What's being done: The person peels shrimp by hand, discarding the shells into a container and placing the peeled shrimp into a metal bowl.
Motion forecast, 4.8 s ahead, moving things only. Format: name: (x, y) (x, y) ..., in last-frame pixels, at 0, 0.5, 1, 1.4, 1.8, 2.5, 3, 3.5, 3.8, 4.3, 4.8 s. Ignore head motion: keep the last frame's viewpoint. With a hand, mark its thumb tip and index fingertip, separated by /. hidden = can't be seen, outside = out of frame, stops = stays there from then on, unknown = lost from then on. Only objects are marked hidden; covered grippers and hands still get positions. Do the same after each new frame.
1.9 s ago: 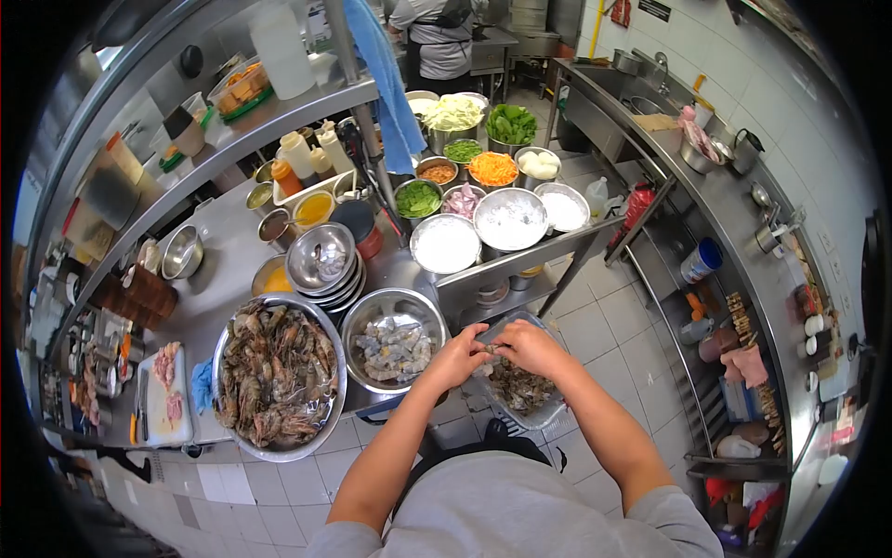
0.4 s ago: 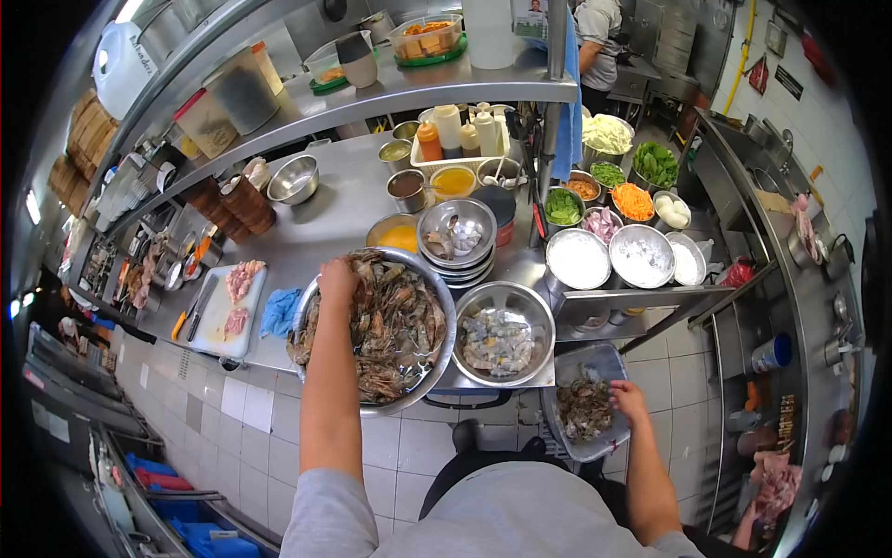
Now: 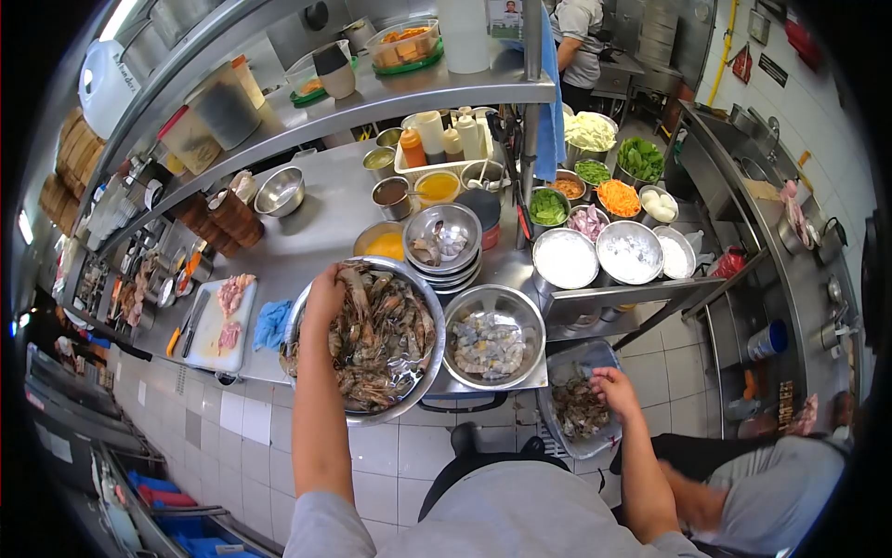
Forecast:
raw shrimp: (348, 279) (548, 330) (594, 369) (600, 370) (599, 371) (598, 357) (579, 362) (471, 260) hidden hidden hidden
raw shrimp: hidden hidden hidden hidden hidden hidden hidden hidden hidden (370, 284) (546, 343)
left hand: (338, 280)/(342, 265) (537, 331)/(547, 313) (592, 374)/(600, 359) (594, 376)/(601, 357) (600, 377)/(608, 359) (600, 353)/(599, 342) (581, 362)/(573, 356) (459, 263)/(456, 256) (385, 272)/(374, 258) (376, 284)/(376, 280) (539, 354)/(540, 340)
right hand: (595, 377)/(592, 369) (549, 340)/(544, 327) (594, 372)/(599, 375) (598, 371)/(600, 372) (607, 365)/(600, 364) (608, 369)/(598, 371) (596, 354)/(597, 355) (613, 384)/(613, 379) (611, 410)/(621, 399) (592, 380)/(591, 373) (550, 352)/(540, 345)

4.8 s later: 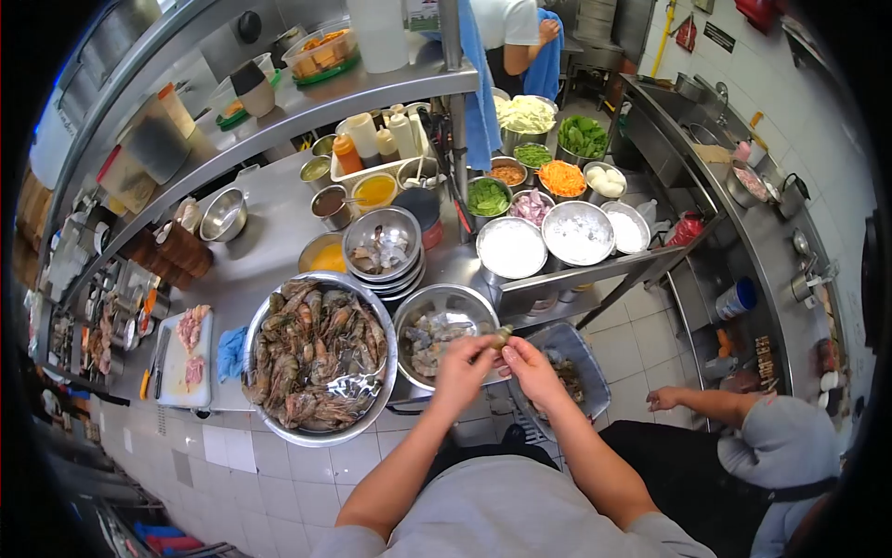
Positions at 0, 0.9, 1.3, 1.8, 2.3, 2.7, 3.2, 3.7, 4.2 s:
raw shrimp: (499, 339) (545, 359) (558, 359) (546, 373) (550, 347) (546, 356) (524, 351) hidden hidden
left hand: (493, 351)/(492, 336) (539, 357)/(548, 342) (551, 364)/(557, 344) (544, 381)/(549, 362) (557, 348)/(555, 340) (541, 362)/(532, 356) (517, 357)/(512, 356) (370, 261)/(359, 249) (278, 330)/(274, 312)
right hand: (504, 347)/(494, 341) (546, 360)/(548, 363) (555, 358)/(552, 353) (587, 344)/(585, 346) (557, 359)/(547, 364) (558, 358)/(557, 366) (591, 334)/(583, 344) (566, 385)/(580, 361) (563, 377)/(568, 362)

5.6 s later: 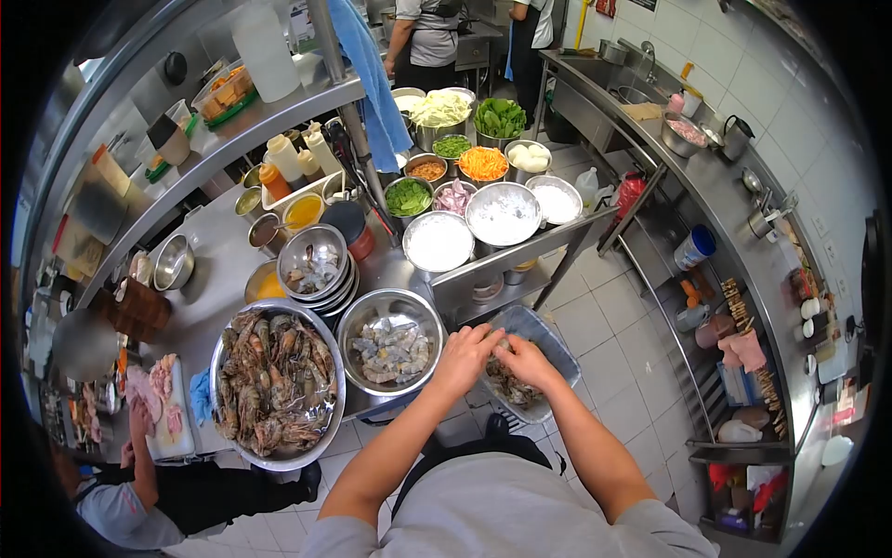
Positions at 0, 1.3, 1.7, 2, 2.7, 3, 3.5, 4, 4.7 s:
raw shrimp: (498, 342) (516, 331) (509, 341) (515, 338) (503, 346) (516, 358) (508, 332) (506, 331) (497, 331)
left hand: (485, 347)/(499, 326) (506, 340)/(511, 325) (500, 350)/(505, 331) (513, 342)/(515, 312) (503, 336)/(503, 344) (509, 335)/(508, 342) (512, 323)/(501, 309) (510, 330)/(511, 329) (494, 324)/(495, 320)
right hand: (495, 347)/(503, 343) (524, 327)/(525, 330) (543, 338)/(544, 326) (520, 345)/(513, 325) (509, 345)/(514, 342) (514, 339)/(520, 339) (518, 333)/(523, 336) (514, 329)/(515, 327) (508, 334)/(507, 332)

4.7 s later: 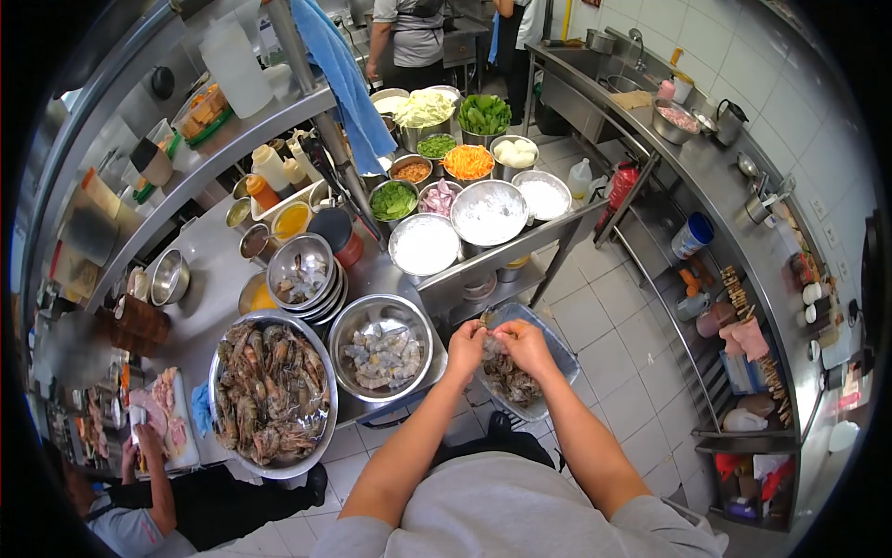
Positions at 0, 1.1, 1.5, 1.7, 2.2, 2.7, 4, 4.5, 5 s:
raw shrimp: (488, 332) (489, 339) (490, 335) (490, 334) (496, 334) (514, 322) (373, 291) hidden hidden
left hand: (485, 325)/(486, 321) (483, 312)/(488, 312) (479, 308)/(482, 308) (482, 308)/(486, 309) (491, 308)/(494, 307) (511, 323)/(513, 312) (374, 305)/(374, 297) (270, 294)/(254, 279) (234, 381)/(230, 377)
right hand: (498, 335)/(497, 333) (519, 337)/(522, 331) (517, 344)/(519, 341) (525, 342)/(528, 338) (537, 340)/(540, 336) (548, 338)/(546, 325) (516, 335)/(515, 338) (525, 342)/(526, 325) (511, 355)/(506, 347)

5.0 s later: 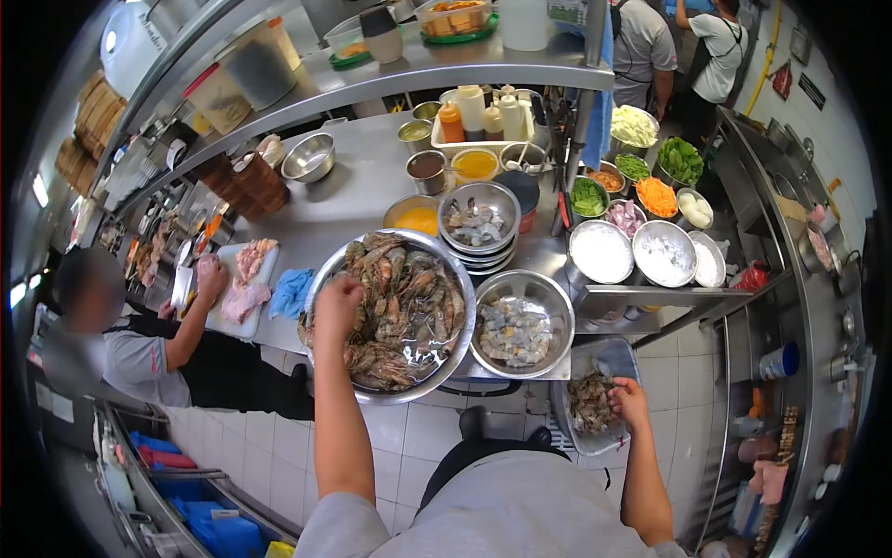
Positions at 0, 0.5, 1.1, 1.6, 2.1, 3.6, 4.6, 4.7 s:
raw shrimp: hidden hidden hidden hidden hidden (580, 324) (634, 356) (634, 360)
left hand: (361, 286)/(356, 281) (409, 352)/(407, 338) (406, 347)/(403, 341) (421, 371)/(409, 334) (408, 361)/(407, 342) (569, 329)/(586, 306) (628, 364)/(635, 353) (633, 368)/(645, 357)
right hand: (616, 387)/(615, 378) (444, 364)/(443, 361) (413, 343)/(418, 343) (415, 339)/(419, 341) (419, 344)/(416, 342) (578, 331)/(585, 324) (636, 357)/(635, 356) (640, 359)/(637, 359)

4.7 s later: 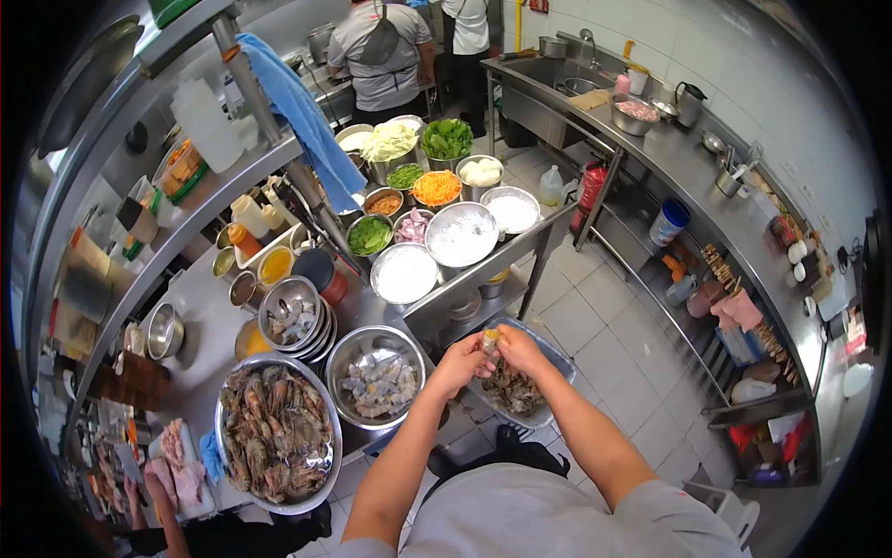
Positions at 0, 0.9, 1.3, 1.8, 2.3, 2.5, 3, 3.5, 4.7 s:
left hand: (487, 351)/(495, 334) (496, 343)/(489, 316) (482, 341)/(487, 342) (486, 339)/(491, 337) (492, 343)/(495, 337) (487, 342)/(490, 337) (484, 347)/(487, 349) (488, 337)/(486, 334) (492, 355)/(488, 346)
right hand: (497, 336)/(497, 337) (503, 346)/(490, 328) (496, 345)/(485, 332) (493, 338)/(492, 337) (503, 328)/(501, 326) (504, 333)/(500, 326) (491, 355)/(487, 348) (496, 332)/(494, 331) (501, 338)/(506, 339)

